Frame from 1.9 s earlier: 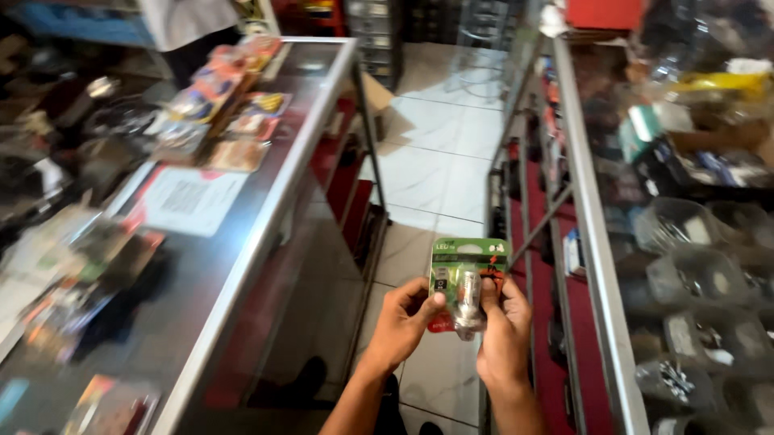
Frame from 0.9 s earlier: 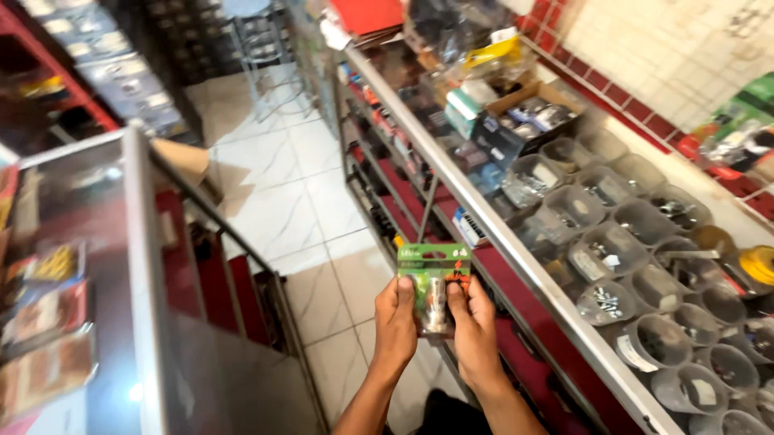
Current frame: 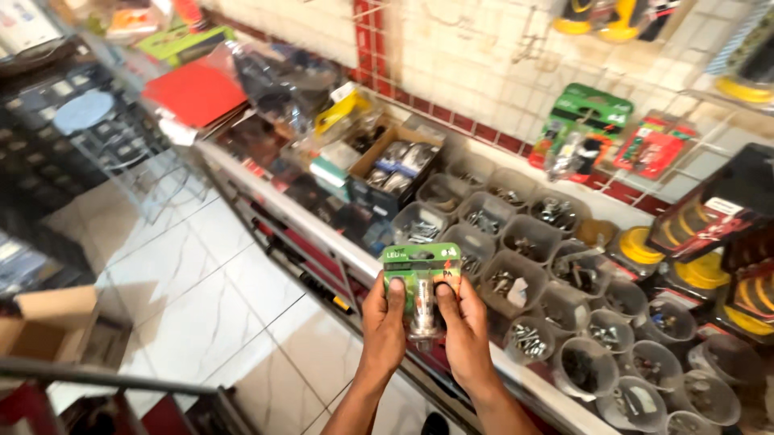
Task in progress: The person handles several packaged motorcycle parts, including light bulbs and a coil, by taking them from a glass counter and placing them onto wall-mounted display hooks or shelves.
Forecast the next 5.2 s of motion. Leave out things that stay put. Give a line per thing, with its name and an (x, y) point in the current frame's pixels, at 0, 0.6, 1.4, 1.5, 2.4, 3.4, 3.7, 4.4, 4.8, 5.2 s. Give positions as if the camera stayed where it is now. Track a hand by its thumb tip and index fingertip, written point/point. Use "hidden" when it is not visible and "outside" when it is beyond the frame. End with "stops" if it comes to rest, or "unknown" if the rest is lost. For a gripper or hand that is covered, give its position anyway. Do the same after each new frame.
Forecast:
green LED bulb blister pack: (422, 292) (493, 255) (524, 205) (531, 188) (562, 130) (567, 129) (568, 125) (564, 133) stops
left hand: (395, 279)/(416, 268) (472, 241)/(482, 234) (527, 174)/(531, 176) (538, 157)/(540, 159) (570, 99)/(572, 99) (567, 103)/(560, 96) (561, 110)/(551, 96) (554, 116)/(553, 96) (555, 120)/(551, 98) (552, 125)/(546, 102)
right hand: (443, 285)/(429, 277) (511, 258)/(496, 248) (540, 217)/(535, 210) (547, 201)/(541, 195) (573, 149)/(570, 143) (582, 146)/(590, 140) (580, 149)/(580, 150) (579, 153)/(582, 157) (577, 157)/(582, 160) (574, 158)/(583, 157)

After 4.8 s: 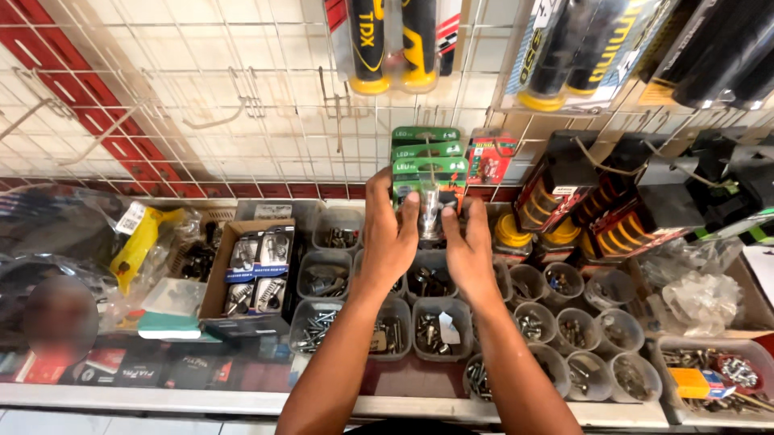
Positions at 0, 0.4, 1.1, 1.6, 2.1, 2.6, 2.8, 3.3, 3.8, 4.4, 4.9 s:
left hand: (413, 195)/(396, 171) (414, 203)/(393, 177) (411, 218)/(384, 186) (393, 269)/(360, 231) (383, 333)/(352, 300) (354, 389)/(313, 367) outside/(284, 425) outside outside outside unknown
right hand: (447, 212)/(451, 210) (446, 216)/(450, 207) (453, 232)/(471, 205) (437, 291)/(462, 253) (402, 363)/(396, 319) (376, 396)/(357, 355) outside/(326, 395) outside outside outside unknown

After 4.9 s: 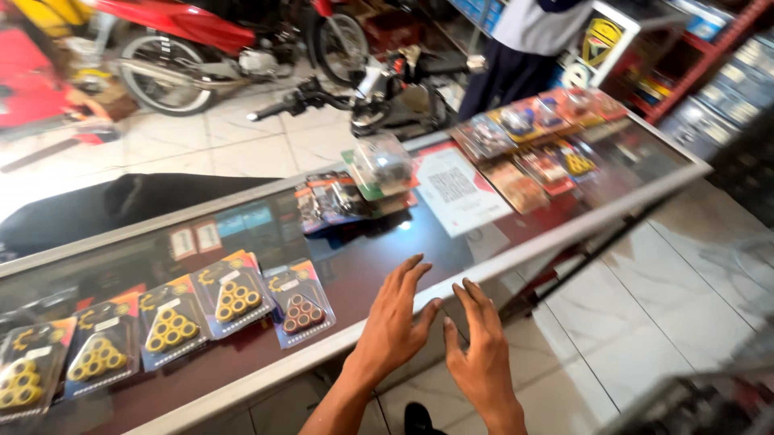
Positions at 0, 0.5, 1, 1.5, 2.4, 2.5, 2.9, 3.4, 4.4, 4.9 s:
black and orange Osram bulb pack: (336, 198) (336, 198) (336, 198) (336, 198) (327, 214) (325, 213) (325, 212) (331, 210) (341, 243) (351, 277)
left hand: (437, 303)/(426, 264) (412, 295)/(394, 265) (381, 313)/(360, 287) (349, 323)/(324, 299) (318, 255)/(301, 218) (318, 256)/(299, 219) (321, 251)/(298, 216) (316, 250)/(301, 216) (335, 266)/(338, 263) (350, 297)/(347, 302)
right hand: (449, 320)/(458, 283) (430, 302)/(425, 273) (392, 315)/(379, 298) (361, 321)/(346, 307) (348, 265)/(327, 242) (351, 263)/(330, 238) (358, 265)/(344, 235) (354, 273)/(355, 226) (374, 297)/(363, 281) (391, 281)/(384, 278)

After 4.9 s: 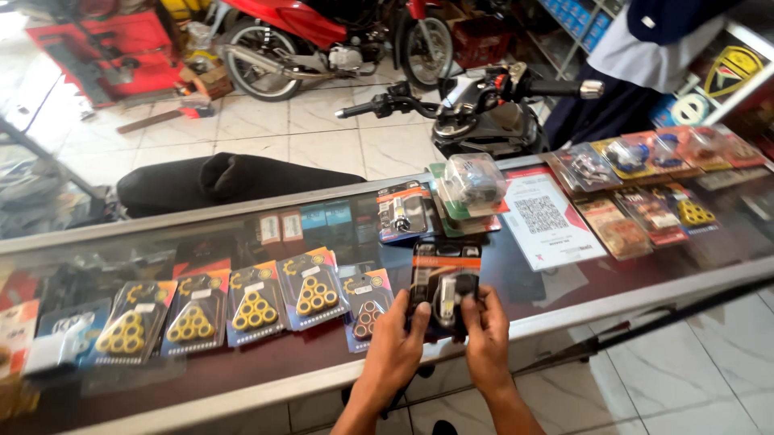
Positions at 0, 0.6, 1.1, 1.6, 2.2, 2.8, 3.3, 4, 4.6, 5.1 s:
black and orange Osram bulb pack: (445, 288) (486, 329) (596, 405) outside outside outside outside outside hidden hidden
left hand: (426, 305)/(420, 309) (467, 325)/(479, 330) (550, 378)/(555, 383) outside outside outside outside outside unknown
right hand: (468, 299)/(460, 294) (498, 346)/(493, 345) (581, 401)/(559, 384) outside outside outside outside outside unknown

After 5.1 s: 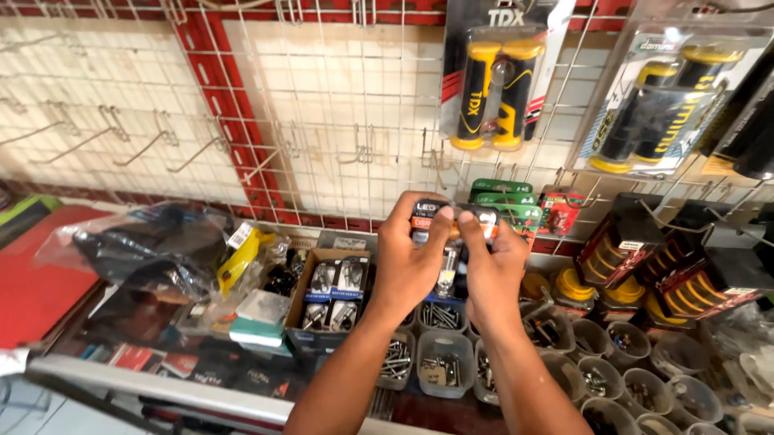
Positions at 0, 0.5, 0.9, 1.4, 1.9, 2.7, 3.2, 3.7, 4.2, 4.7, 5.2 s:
black and orange Osram bulb pack: (451, 245) (431, 214) (422, 180) (420, 165) (424, 159) (433, 161) (426, 165) (429, 166) (429, 166) (429, 166) hidden
left hand: (449, 210)/(445, 206) (437, 181)/(434, 180) (424, 151)/(419, 151) (426, 146)/(406, 132) (427, 154)/(426, 134) (429, 155)/(436, 138) (416, 173)/(416, 151) (405, 219)/(401, 189) (388, 291)/(376, 263) (354, 354)/(332, 326) outside
right hand: (467, 219)/(463, 224) (456, 189)/(447, 193) (444, 189)/(455, 183) (421, 211)/(459, 170) (420, 215)/(436, 162) (425, 201)/(438, 158) (424, 209)/(440, 164) (415, 252)/(430, 201) (404, 305)/(403, 265) (368, 359)/(352, 325) outside

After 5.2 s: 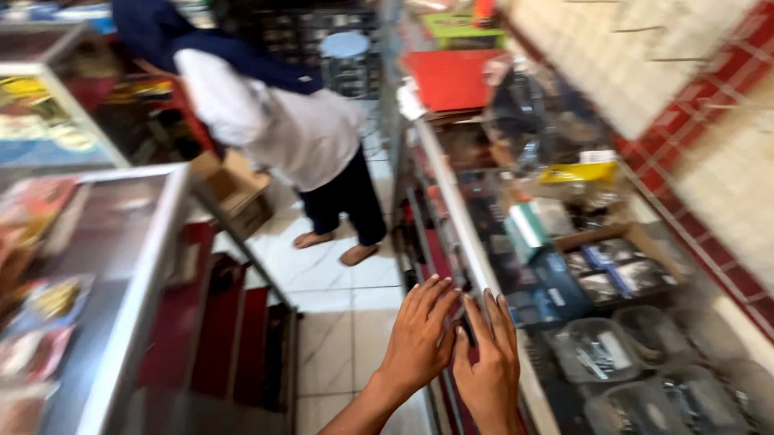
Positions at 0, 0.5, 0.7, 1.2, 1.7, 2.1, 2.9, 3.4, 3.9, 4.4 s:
left hand: (453, 327)/(456, 290) outside/(347, 419) outside outside outside outside outside outside outside outside
right hand: (462, 330)/(468, 295) outside/(366, 426) outside outside outside outside outside outside outside outside

